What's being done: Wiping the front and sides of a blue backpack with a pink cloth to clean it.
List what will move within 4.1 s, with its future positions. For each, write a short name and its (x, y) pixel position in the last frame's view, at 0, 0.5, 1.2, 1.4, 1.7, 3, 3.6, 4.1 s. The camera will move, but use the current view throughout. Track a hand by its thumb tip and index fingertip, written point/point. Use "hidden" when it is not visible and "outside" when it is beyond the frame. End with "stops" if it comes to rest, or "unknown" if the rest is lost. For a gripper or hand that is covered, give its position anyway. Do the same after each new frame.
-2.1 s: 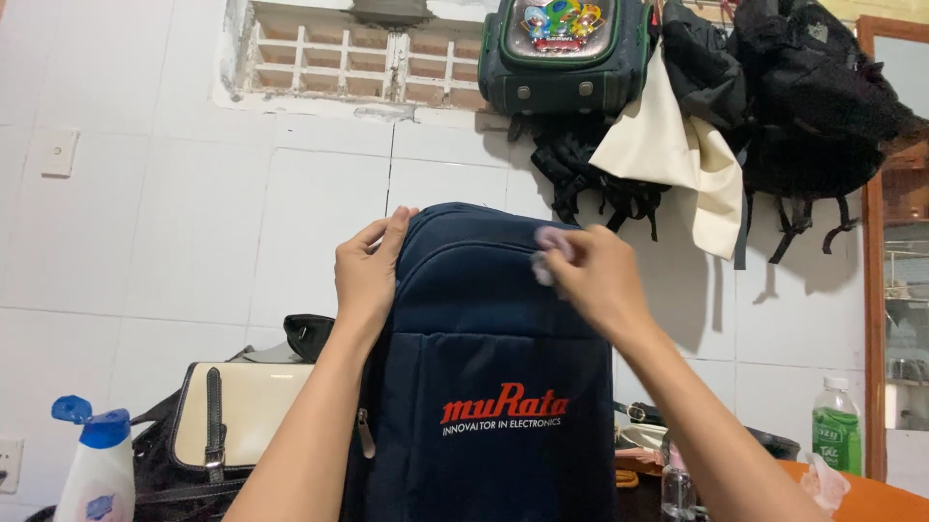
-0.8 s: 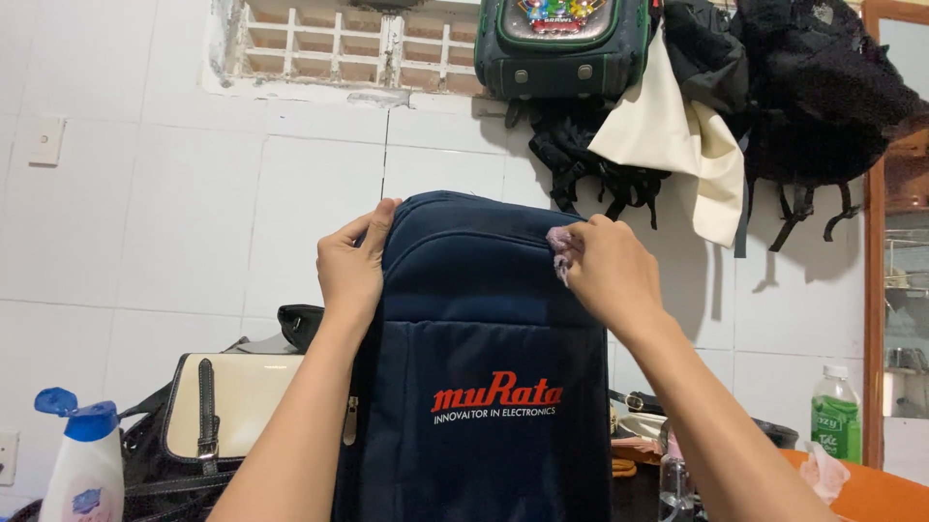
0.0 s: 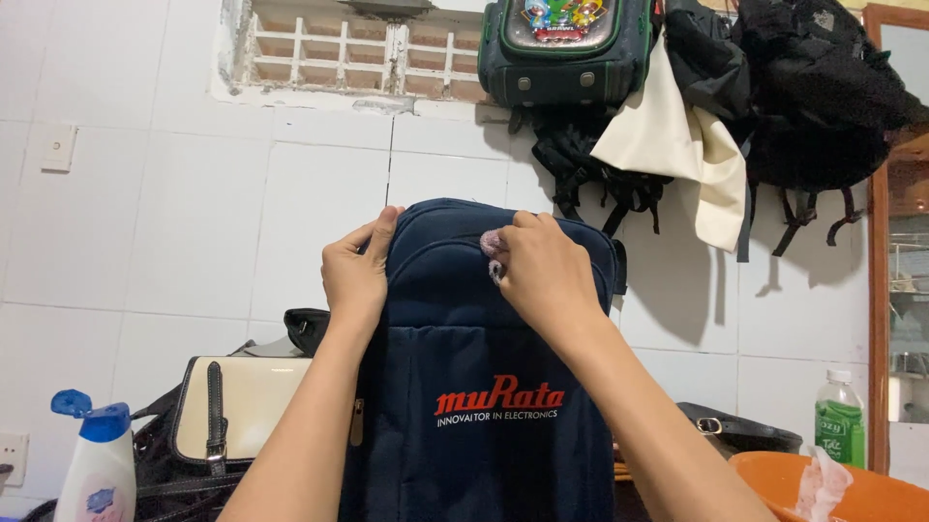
small pink cloth: (493, 251) (584, 296) (575, 419) (565, 473) (533, 392) (428, 477) (440, 428) (479, 405)
left hand: (398, 203)/(398, 214) (399, 199)/(398, 212) (398, 206)/(403, 214) (397, 207)/(400, 216) (393, 205)/(402, 213) (383, 205)/(359, 266) stops
right hand: (505, 264)/(502, 241) (589, 304)/(587, 292) (577, 416)/(574, 410) (567, 468)/(570, 470) (533, 389)/(538, 387) (427, 497)/(421, 484) (439, 442)/(433, 429) (476, 419)/(474, 410)

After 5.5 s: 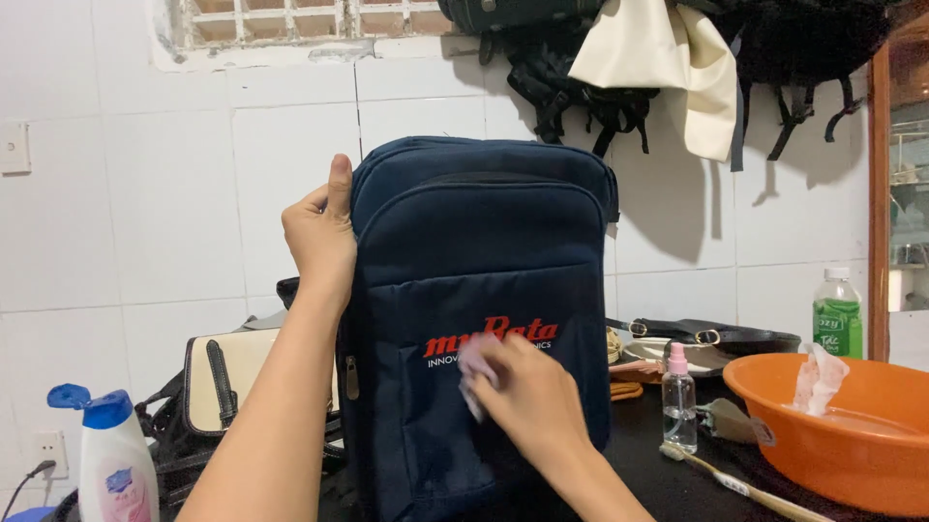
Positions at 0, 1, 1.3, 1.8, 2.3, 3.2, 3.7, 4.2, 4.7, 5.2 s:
small pink cloth: (476, 365) (413, 342) (409, 360) (416, 400) (422, 438) (475, 458) (588, 419) (590, 248) (593, 319) (581, 439)
left hand: (342, 156)/(316, 224) (336, 162)/(315, 228) (332, 163)/(311, 232) (330, 167)/(311, 236) (326, 170)/(309, 239) (327, 170)/(307, 239) (329, 171)/(309, 237) (311, 169)/(338, 236) (312, 167)/(320, 237) (321, 171)/(324, 237)
right hand: (475, 380)/(479, 375) (409, 365)/(408, 352) (406, 379)/(405, 357) (418, 422)/(414, 410) (426, 459)/(419, 442) (490, 477)/(478, 470) (591, 430)/(597, 431) (590, 264)/(595, 245) (586, 328)/(600, 326) (581, 453)/(587, 442)

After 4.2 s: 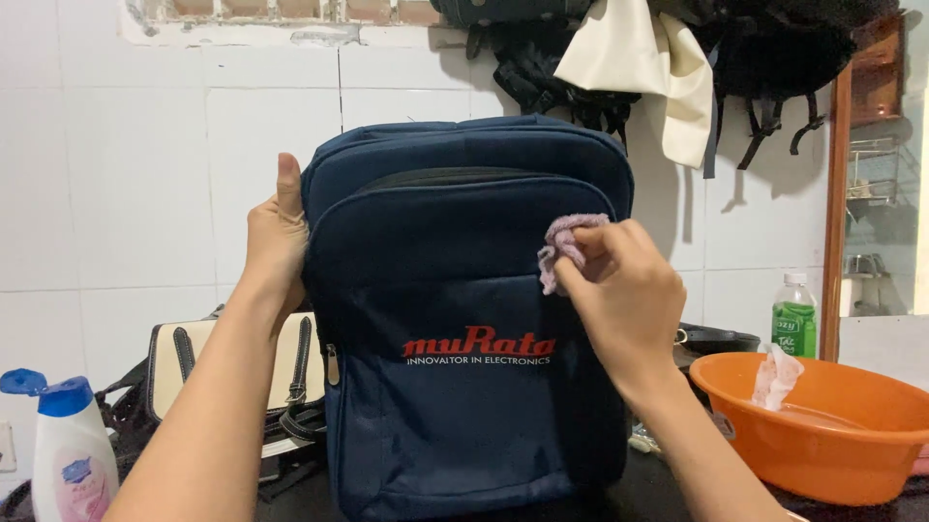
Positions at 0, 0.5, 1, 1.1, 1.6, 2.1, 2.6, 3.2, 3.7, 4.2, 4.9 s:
navy blue muRata backpack: (469, 319) (468, 319) (462, 321) (462, 322) (461, 315) (463, 313) (459, 307) (467, 301) stops
small pink cloth: (566, 246) (566, 315) (550, 432) (548, 441) (449, 438) (459, 440) (540, 434) (563, 294) (392, 284) (351, 444) (478, 430)
left hand: (290, 155)/(316, 225) (291, 153)/(297, 225) (301, 158)/(301, 225) (299, 158)/(295, 227) (303, 156)/(293, 227) (303, 155)/(293, 228) (305, 157)/(296, 224) (304, 165)/(306, 223) (303, 160)/(297, 223) (299, 160)/(327, 215) (302, 158)/(304, 224)
right hand: (566, 262)/(571, 244) (559, 324)/(572, 323) (550, 446)/(555, 434) (553, 453)/(556, 441) (447, 450)/(453, 443) (462, 461)/(464, 441) (542, 447)/(555, 440) (566, 292)/(566, 292) (396, 298)/(394, 287) (352, 463)/(362, 441) (480, 453)/(484, 430)

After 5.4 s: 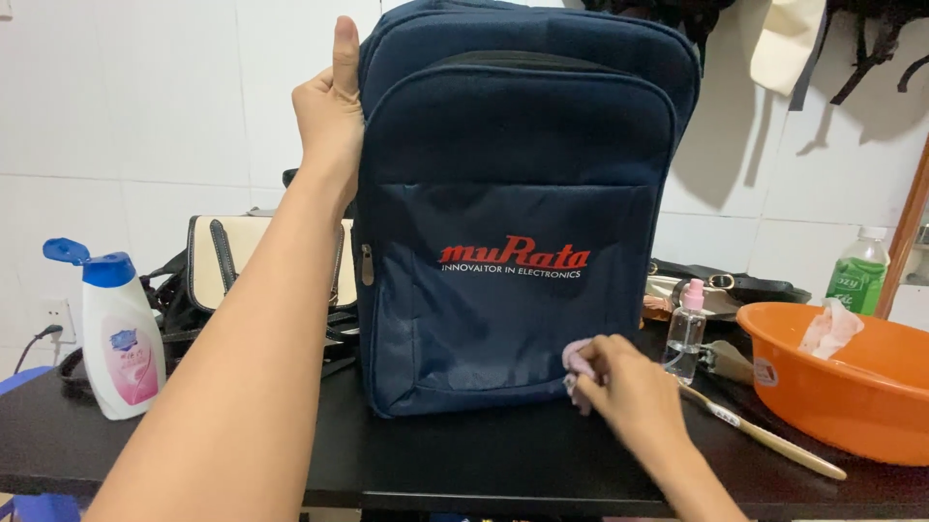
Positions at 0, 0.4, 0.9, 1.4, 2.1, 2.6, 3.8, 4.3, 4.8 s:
navy blue muRata backpack: (515, 207) (515, 211) (517, 210) (513, 215) (508, 232) (503, 237) (532, 190) (540, 261) (545, 255)
small pink cloth: (578, 368) (501, 388) (495, 410) (579, 129) (579, 98) (528, 182) (632, 246) (612, 292) (593, 283)
left hand: (348, 25)/(347, 110) (348, 22)/(354, 108) (349, 19)/(345, 110) (354, 25)/(336, 108) (398, 191)/(386, 196) (440, 236)/(398, 212) (518, 269)/(541, 185) (610, 284)/(606, 218) (457, 265)/(432, 252)
right hand: (574, 384)/(588, 367) (500, 406)/(506, 391) (491, 431)/(496, 411) (577, 137)/(599, 134) (577, 111)/(591, 94) (531, 205)/(536, 179) (635, 244)/(633, 236) (615, 282)/(616, 273) (609, 262)/(620, 269)

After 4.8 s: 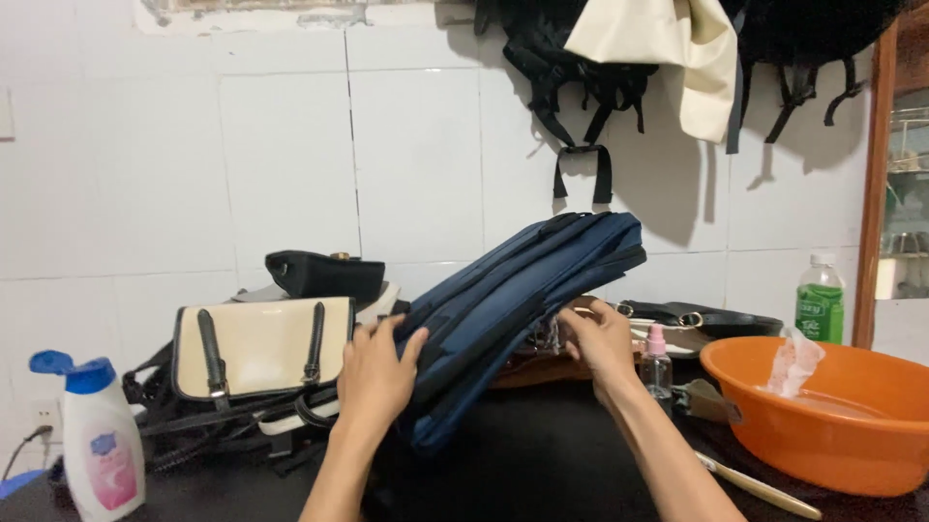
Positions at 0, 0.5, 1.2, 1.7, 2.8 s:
navy blue muRata backpack: (501, 312) (454, 270) (342, 403) (311, 416) (466, 258)
small pink cloth: (547, 334) (591, 241) hidden hidden (574, 361)
left hand: (420, 330)/(401, 319) (562, 389)/(518, 378) (529, 435)/(503, 438) outside/(506, 517) (451, 287)/(463, 236)
right hand: (560, 313)/(569, 318) (587, 248)/(583, 243) (543, 355)/(537, 280) (551, 359)/(520, 294) (576, 372)/(577, 360)

